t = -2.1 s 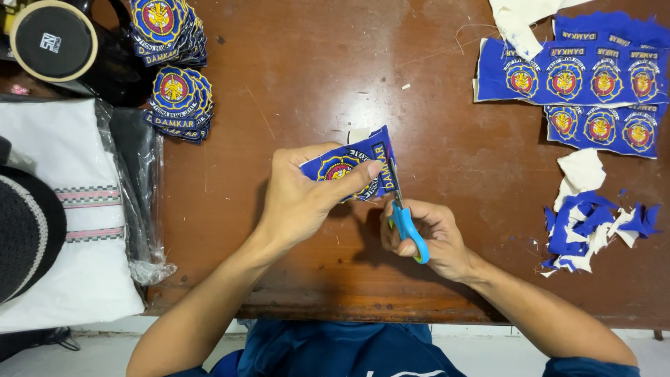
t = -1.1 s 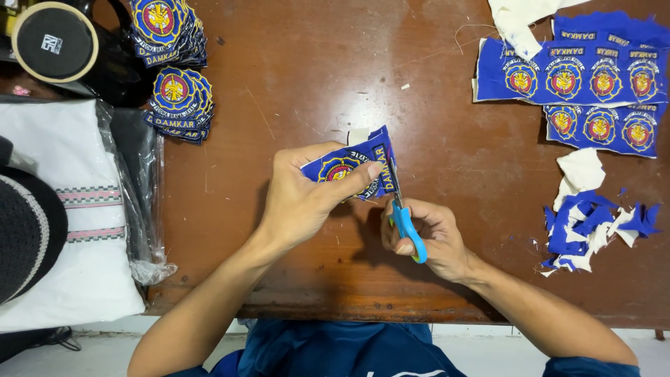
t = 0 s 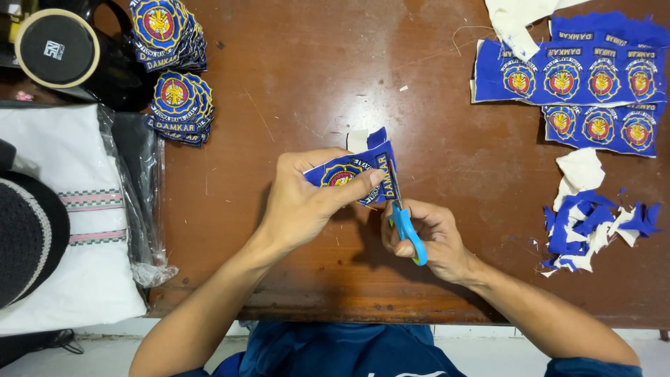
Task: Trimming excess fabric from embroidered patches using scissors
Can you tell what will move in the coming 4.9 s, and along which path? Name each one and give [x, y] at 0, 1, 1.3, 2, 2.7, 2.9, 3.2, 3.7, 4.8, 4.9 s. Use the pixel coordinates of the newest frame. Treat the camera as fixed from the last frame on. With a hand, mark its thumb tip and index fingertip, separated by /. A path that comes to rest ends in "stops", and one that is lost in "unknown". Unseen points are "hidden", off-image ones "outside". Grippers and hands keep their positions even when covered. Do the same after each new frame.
left hand: [384, 182]/[381, 173] [380, 176]/[372, 167] [382, 179]/[376, 171] [383, 179]/[379, 173] [384, 181]/[382, 173] [381, 181]/[379, 173] [384, 183]/[381, 174] [385, 188]/[382, 176] [390, 201]/[369, 157] [391, 206]/[371, 159]
right hand: [391, 248]/[398, 239] [388, 243]/[398, 242] [388, 247]/[395, 236] [393, 246]/[392, 236] [387, 243]/[389, 232] [389, 244]/[389, 229] [388, 243]/[393, 231] [382, 246]/[397, 237] stops

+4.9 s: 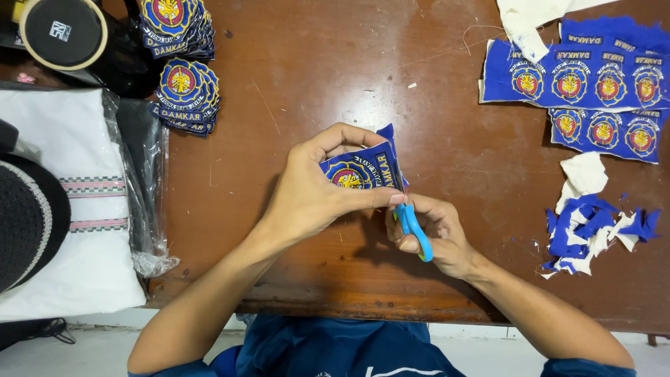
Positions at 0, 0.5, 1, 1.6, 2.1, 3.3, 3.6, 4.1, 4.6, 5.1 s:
blue embroidered DAMKAR patch: [362, 172] [362, 173] [362, 171] [363, 184] [366, 182] [367, 190] [367, 190] [367, 191] [367, 193] [368, 196]
left hand: [401, 200]/[381, 153] [401, 212]/[382, 147] [382, 163]/[380, 146] [389, 179]/[383, 152] [389, 172]/[381, 149] [390, 176]/[381, 151] [390, 179]/[382, 153] [389, 178]/[381, 153] [389, 180]/[382, 155] [391, 184]/[383, 157]

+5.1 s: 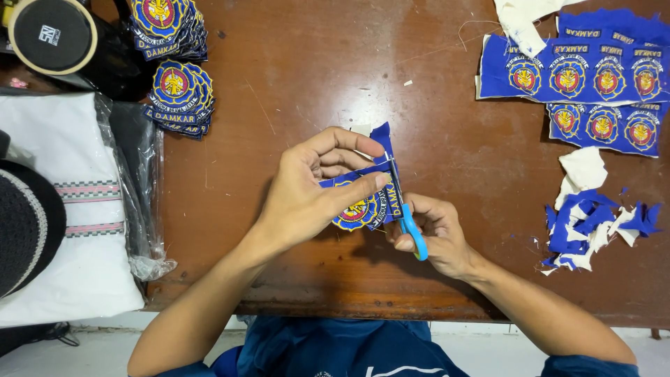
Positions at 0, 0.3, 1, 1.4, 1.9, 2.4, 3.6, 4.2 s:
blue embroidered DAMKAR patch: [362, 197] [362, 196] [363, 199] [362, 200] [363, 205] [364, 198] [351, 125] [340, 125]
blue-handled scissors: [405, 209] [404, 207] [405, 208] [404, 206] [403, 206] [430, 176] [410, 183] [400, 200]
left hand: [385, 184]/[377, 157] [385, 184]/[377, 155] [386, 185]/[376, 156] [387, 186]/[376, 151] [387, 192]/[376, 152] [390, 185]/[381, 159] [357, 139]/[358, 127] [353, 151]/[346, 119]
right hand: [397, 243]/[398, 234] [394, 242]/[405, 236] [397, 241]/[399, 235] [395, 238]/[404, 235] [394, 239]/[392, 230] [409, 201]/[413, 190] [393, 209]/[410, 194] [395, 240]/[402, 220]

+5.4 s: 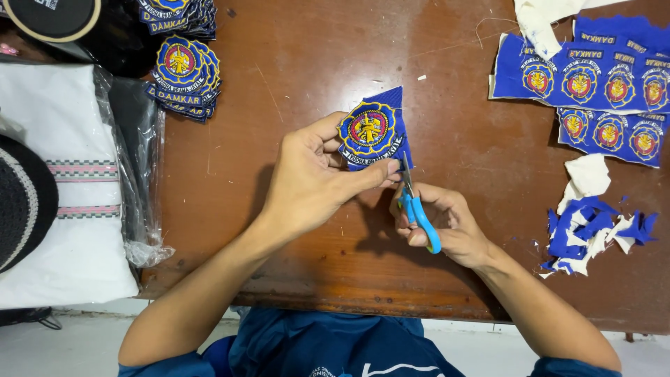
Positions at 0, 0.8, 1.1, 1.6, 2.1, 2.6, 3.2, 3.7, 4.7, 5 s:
blue embroidered DAMKAR patch: [373, 131] [373, 132] [373, 132] [375, 136] [376, 136] [377, 137] [381, 144] [382, 141] [413, 129] [415, 130]
left hand: [396, 172]/[384, 136] [396, 172]/[386, 138] [395, 170]/[384, 136] [397, 176]/[387, 139] [398, 176]/[389, 143] [399, 175]/[390, 146] [402, 179]/[393, 149] [403, 184]/[397, 143] [401, 172]/[396, 123] [400, 166]/[396, 125]

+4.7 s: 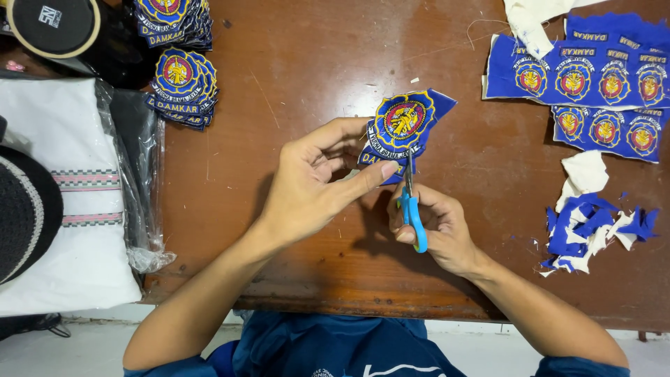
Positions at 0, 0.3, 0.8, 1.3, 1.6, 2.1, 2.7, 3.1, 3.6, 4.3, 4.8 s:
blue embroidered DAMKAR patch: [402, 131] [404, 132] [406, 135] [404, 137] [389, 147] [387, 148] [380, 154] [378, 156] [377, 153] [377, 157] [376, 160]
left hand: [392, 174]/[386, 126] [389, 168]/[386, 128] [388, 170]/[380, 126] [384, 171]/[378, 123] [396, 185]/[387, 132] [398, 189]/[385, 133] [396, 180]/[386, 144] [393, 182]/[380, 142] [394, 176]/[378, 147] [394, 177]/[381, 146] [390, 172]/[384, 142]
right hand: [397, 236]/[402, 220] [398, 236]/[398, 220] [405, 244]/[402, 227] [405, 243]/[403, 226] [417, 244]/[411, 232] [414, 244]/[392, 210] [410, 243]/[407, 229] [410, 248]/[401, 227] [404, 240]/[400, 222] [404, 239]/[405, 229] [407, 240]/[406, 232]

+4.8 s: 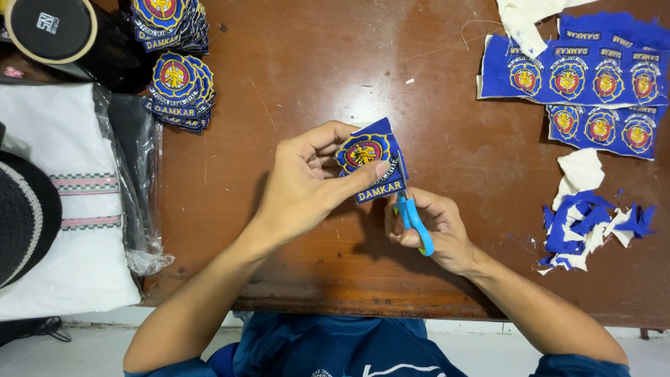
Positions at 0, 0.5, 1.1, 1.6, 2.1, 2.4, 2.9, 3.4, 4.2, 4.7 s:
blue embroidered DAMKAR patch: [371, 160] [372, 165] [371, 165] [370, 166] [373, 171] [375, 171] [379, 170] [384, 174] [376, 178] [376, 177]
left hand: [385, 171]/[378, 142] [385, 179]/[376, 142] [385, 175]/[376, 139] [385, 176]/[379, 140] [386, 182]/[378, 147] [389, 180]/[383, 142] [392, 175]/[381, 145] [395, 177]/[391, 159] [389, 171]/[389, 167] [389, 173]/[391, 167]
right hand: [402, 239]/[403, 232] [404, 243]/[400, 233] [402, 240]/[401, 232] [408, 239]/[396, 227] [417, 244]/[407, 234] [419, 241]/[407, 234] [422, 235]/[409, 229] [416, 236]/[413, 226] [410, 239]/[412, 233] [407, 239]/[416, 234]

